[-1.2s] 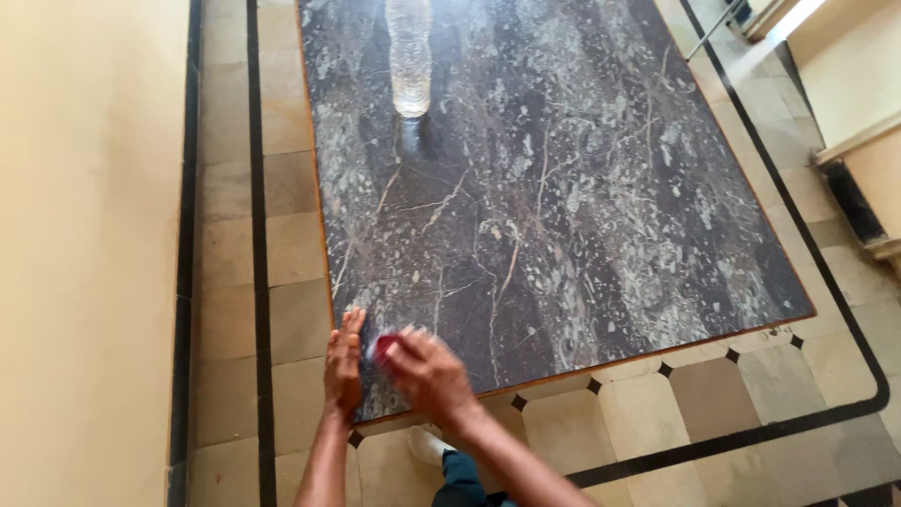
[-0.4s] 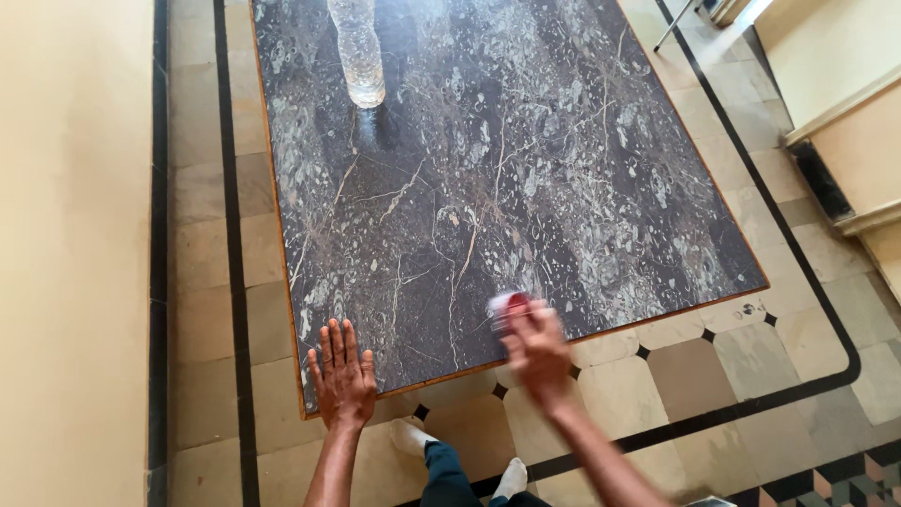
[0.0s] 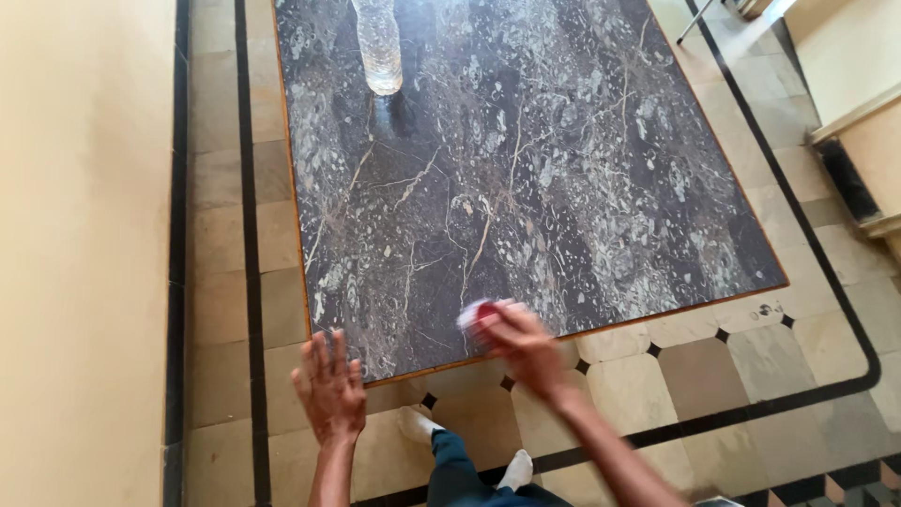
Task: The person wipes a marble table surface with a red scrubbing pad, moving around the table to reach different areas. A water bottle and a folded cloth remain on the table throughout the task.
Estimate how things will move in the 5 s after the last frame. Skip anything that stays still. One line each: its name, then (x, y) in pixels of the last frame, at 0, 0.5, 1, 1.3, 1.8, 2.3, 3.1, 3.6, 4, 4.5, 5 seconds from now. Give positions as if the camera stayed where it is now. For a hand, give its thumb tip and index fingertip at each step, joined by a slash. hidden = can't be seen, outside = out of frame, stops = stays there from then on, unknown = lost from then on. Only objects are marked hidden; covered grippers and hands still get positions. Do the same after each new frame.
red scrubbing brush with white bristles: (481, 318) (488, 327) (465, 340) (343, 349) (292, 361) (283, 312) (303, 209) (282, 171) (278, 130) (297, 56) outside
left hand: (355, 361)/(335, 332) (317, 382)/(300, 349) (287, 407)/(289, 344) (304, 376)/(294, 331) (269, 343)/(286, 328) (238, 307)/(285, 304) (244, 207)/(288, 218) (247, 148)/(291, 165) (238, 95)/(284, 120) (256, 63)/(293, 90) outside/(274, 19)
right hand: (493, 342)/(487, 321) (485, 351)/(491, 322) (457, 369)/(464, 337) (348, 377)/(349, 346) (312, 380)/(294, 360) (297, 336)/(294, 304) (298, 242)/(293, 219) (291, 195)/(288, 167) (282, 154)/(284, 126) (287, 82)/(293, 58) (265, 20)/outside

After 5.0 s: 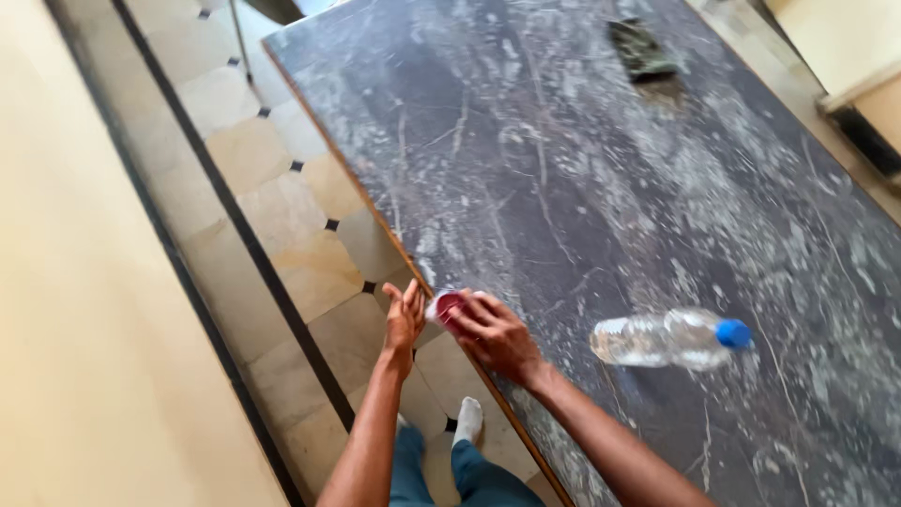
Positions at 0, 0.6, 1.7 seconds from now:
red scrubbing brush with white bristles: (449, 308) (400, 244) (299, 107)
left hand: (387, 288)/(415, 282) (328, 218)/(362, 223) (241, 98)/(282, 116)
right hand: (465, 339)/(457, 310) (407, 273)/(405, 244) (307, 129)/(305, 105)

